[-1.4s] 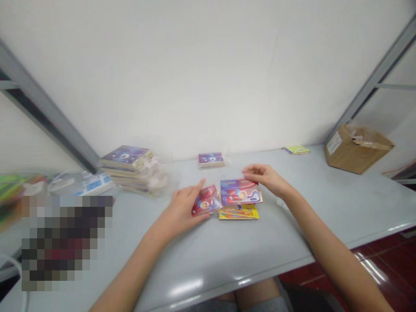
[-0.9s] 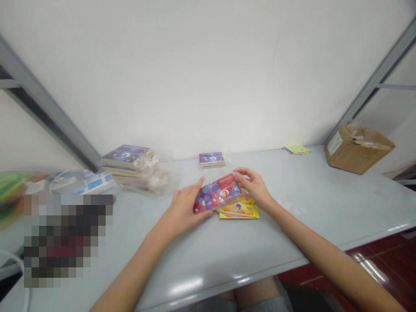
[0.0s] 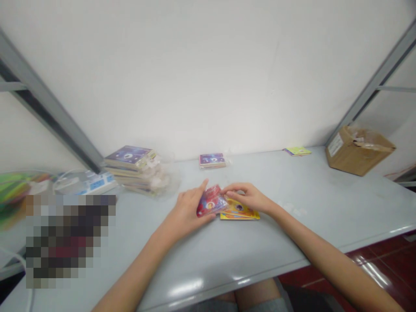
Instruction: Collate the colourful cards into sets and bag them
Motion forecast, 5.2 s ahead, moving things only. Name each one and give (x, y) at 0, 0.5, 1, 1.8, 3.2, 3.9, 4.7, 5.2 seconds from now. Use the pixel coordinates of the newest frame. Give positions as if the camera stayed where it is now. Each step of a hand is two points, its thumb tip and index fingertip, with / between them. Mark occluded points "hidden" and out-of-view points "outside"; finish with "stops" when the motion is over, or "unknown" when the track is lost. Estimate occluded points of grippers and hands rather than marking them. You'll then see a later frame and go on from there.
clear plastic bag of cards: (211, 202) (202, 195) (202, 197) (209, 204) (206, 198) (202, 194) (210, 205) (207, 199)
red and blue card: (211, 201) (202, 194) (202, 196) (208, 204) hidden hidden hidden hidden
yellow card: (238, 208) (238, 208) (236, 200) (245, 189) (205, 199) (200, 194) (205, 208) hidden
yellow card: (240, 217) (240, 217) (240, 217) (240, 217) (240, 217) (248, 207) (229, 199) (218, 194)
left hand: (213, 215)/(208, 180) (208, 203)/(196, 173) (208, 205)/(197, 174) (213, 216)/(210, 181) (210, 210)/(203, 177) (206, 206)/(196, 175) (216, 221)/(210, 181) (212, 212)/(203, 177)
right hand: (228, 194)/(220, 195) (239, 196)/(233, 185) (242, 195)/(242, 193) (245, 177)/(244, 177) (237, 184)/(233, 180) (244, 190)/(243, 192) (232, 183)/(230, 181) (237, 178)/(232, 181)

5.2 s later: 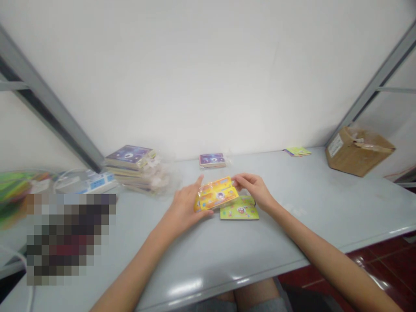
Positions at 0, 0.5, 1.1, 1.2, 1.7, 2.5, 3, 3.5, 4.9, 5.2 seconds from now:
clear plastic bag of cards: (207, 198) (209, 201) (204, 195) (204, 195) (204, 197) (207, 201) (209, 202) (203, 196) (212, 210) (207, 200)
yellow card: (218, 193) (209, 201) (203, 195) (203, 195) (202, 197) (203, 205) hidden hidden hidden hidden
lime green card: (239, 209) (239, 209) (240, 204) (240, 202) (246, 181) (228, 192) (211, 201) (202, 196) (208, 212) (203, 204)
lime green card: hidden hidden hidden hidden (241, 207) (241, 207) (241, 207) (239, 206) (233, 205) (226, 193)
left hand: (212, 212)/(203, 176) (213, 215)/(205, 180) (209, 208)/(198, 175) (209, 208)/(198, 175) (206, 210)/(197, 177) (213, 213)/(206, 180) (213, 215)/(206, 181) (208, 207)/(198, 176) (220, 225)/(216, 187) (214, 213)/(207, 179)
right hand: (237, 178)/(232, 181) (228, 193)/(222, 194) (240, 202)/(237, 194) (241, 198)/(239, 194) (247, 173)/(246, 173) (240, 173)/(238, 171) (227, 194)/(218, 193) (236, 198)/(232, 187) (231, 180)/(229, 179) (240, 173)/(235, 173)

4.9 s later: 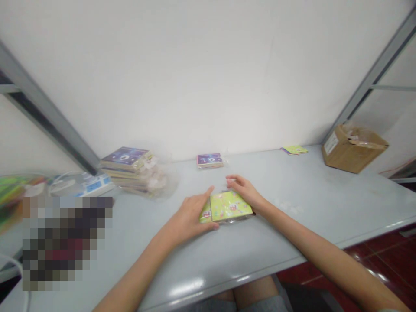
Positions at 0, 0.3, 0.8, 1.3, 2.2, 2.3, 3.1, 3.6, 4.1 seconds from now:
clear plastic bag of cards: (209, 211) (205, 201) (208, 200) (210, 204) (198, 190) (197, 190) (196, 193) (212, 203) (214, 208)
lime green card: (205, 212) (200, 204) hidden hidden hidden hidden hidden hidden hidden
lime green card: (231, 205) (223, 193) (217, 194) (210, 204) (198, 190) (196, 191) (196, 192) (211, 203) (212, 209)
red card: hidden (238, 207) (238, 207) (238, 207) (237, 204) (237, 204) (239, 193) (254, 185) (251, 197)
left hand: (218, 225)/(213, 188) (212, 213)/(204, 180) (212, 214)/(204, 180) (214, 217)/(207, 183) (206, 199)/(192, 170) (206, 198)/(190, 168) (205, 194)/(199, 176) (212, 216)/(212, 180) (211, 222)/(216, 187)
right hand: (228, 180)/(226, 179) (237, 173)/(233, 173) (229, 183)/(226, 179) (224, 201)/(214, 194) (236, 200)/(234, 195) (236, 200)/(235, 195) (237, 184)/(239, 184) (249, 174)/(248, 174) (242, 185)/(243, 186)

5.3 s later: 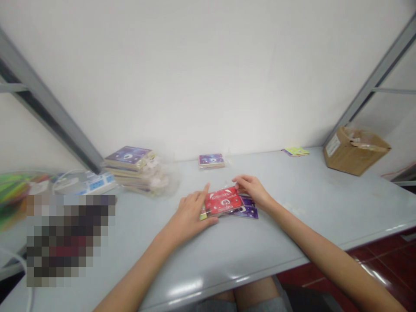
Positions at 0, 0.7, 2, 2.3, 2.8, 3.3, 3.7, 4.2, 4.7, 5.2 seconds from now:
red card: (224, 201) (213, 207) (208, 200) (212, 202) (212, 204) (205, 210) hidden hidden hidden hidden
purple card: (247, 207) (243, 205) (256, 179) (254, 197) (249, 197) (228, 202) (218, 205) (215, 208) stops
purple card: hidden hidden (257, 209) (257, 209) (257, 209) (257, 209) (257, 209) (257, 209) (244, 204) (246, 208)
left hand: (218, 219)/(211, 185) (215, 220)/(211, 186) (210, 213)/(202, 179) (215, 218)/(209, 181) (218, 220)/(213, 183) stops
right hand: (234, 179)/(233, 182) (241, 197)/(239, 192) (251, 171)/(250, 171) (243, 185)/(242, 187) (238, 183)/(237, 187) (232, 181)/(231, 175) (227, 189)/(223, 182) (239, 188)/(239, 189) (237, 206)/(237, 196) (238, 207)/(238, 197)

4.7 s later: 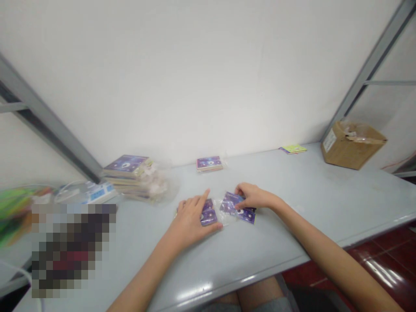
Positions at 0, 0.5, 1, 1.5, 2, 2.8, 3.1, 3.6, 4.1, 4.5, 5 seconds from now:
clear plastic bag of cards: (209, 213) (209, 213) (208, 213) (209, 213) (210, 213) (215, 213) (210, 204) (208, 204) (209, 206) (208, 208) (206, 209)
purple card: (238, 207) (239, 211) (249, 190) (237, 208) (225, 209) (217, 213) (208, 205) (204, 204) (205, 207) (203, 210) (197, 213)
left hand: (219, 224)/(210, 190) (219, 224)/(210, 189) (213, 228)/(206, 191) (215, 230)/(210, 191) (217, 227)/(211, 190) (223, 230)/(215, 191) (216, 217)/(203, 186) (215, 215)/(201, 185) (215, 216)/(204, 187) (215, 219)/(205, 188) (213, 221)/(203, 189)
right hand: (237, 208)/(236, 197) (237, 209)/(237, 199) (245, 180)/(242, 172) (230, 194)/(229, 187) (226, 191)/(229, 190) (227, 189)/(224, 183) (223, 192)/(223, 183) (218, 197)/(212, 199) (219, 196)/(211, 203) (220, 194)/(214, 201) (248, 201)/(242, 197)

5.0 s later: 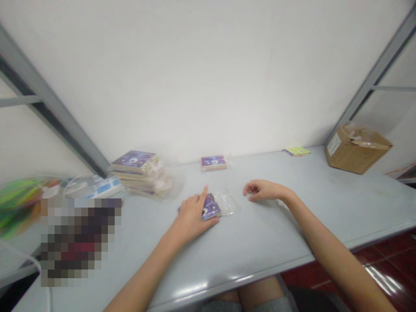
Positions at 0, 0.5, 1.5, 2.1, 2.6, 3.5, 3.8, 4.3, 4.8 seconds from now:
clear plastic bag of cards: (211, 206) (214, 209) (207, 194) (216, 205) (223, 215) stops
purple card: (209, 206) (214, 209) (203, 195) (214, 205) (220, 215) stops
left hand: (217, 218)/(208, 186) (220, 223)/(214, 188) (220, 204)/(192, 173) (223, 220)/(215, 192) (226, 234)/(224, 202) stops
right hand: (252, 200)/(245, 196) (237, 196)/(231, 194) (280, 204)/(278, 198) (274, 193)/(272, 190) (257, 201)/(251, 197) (279, 201)/(275, 198) (263, 201)/(258, 198) (256, 196)/(253, 188) (257, 198)/(253, 194)

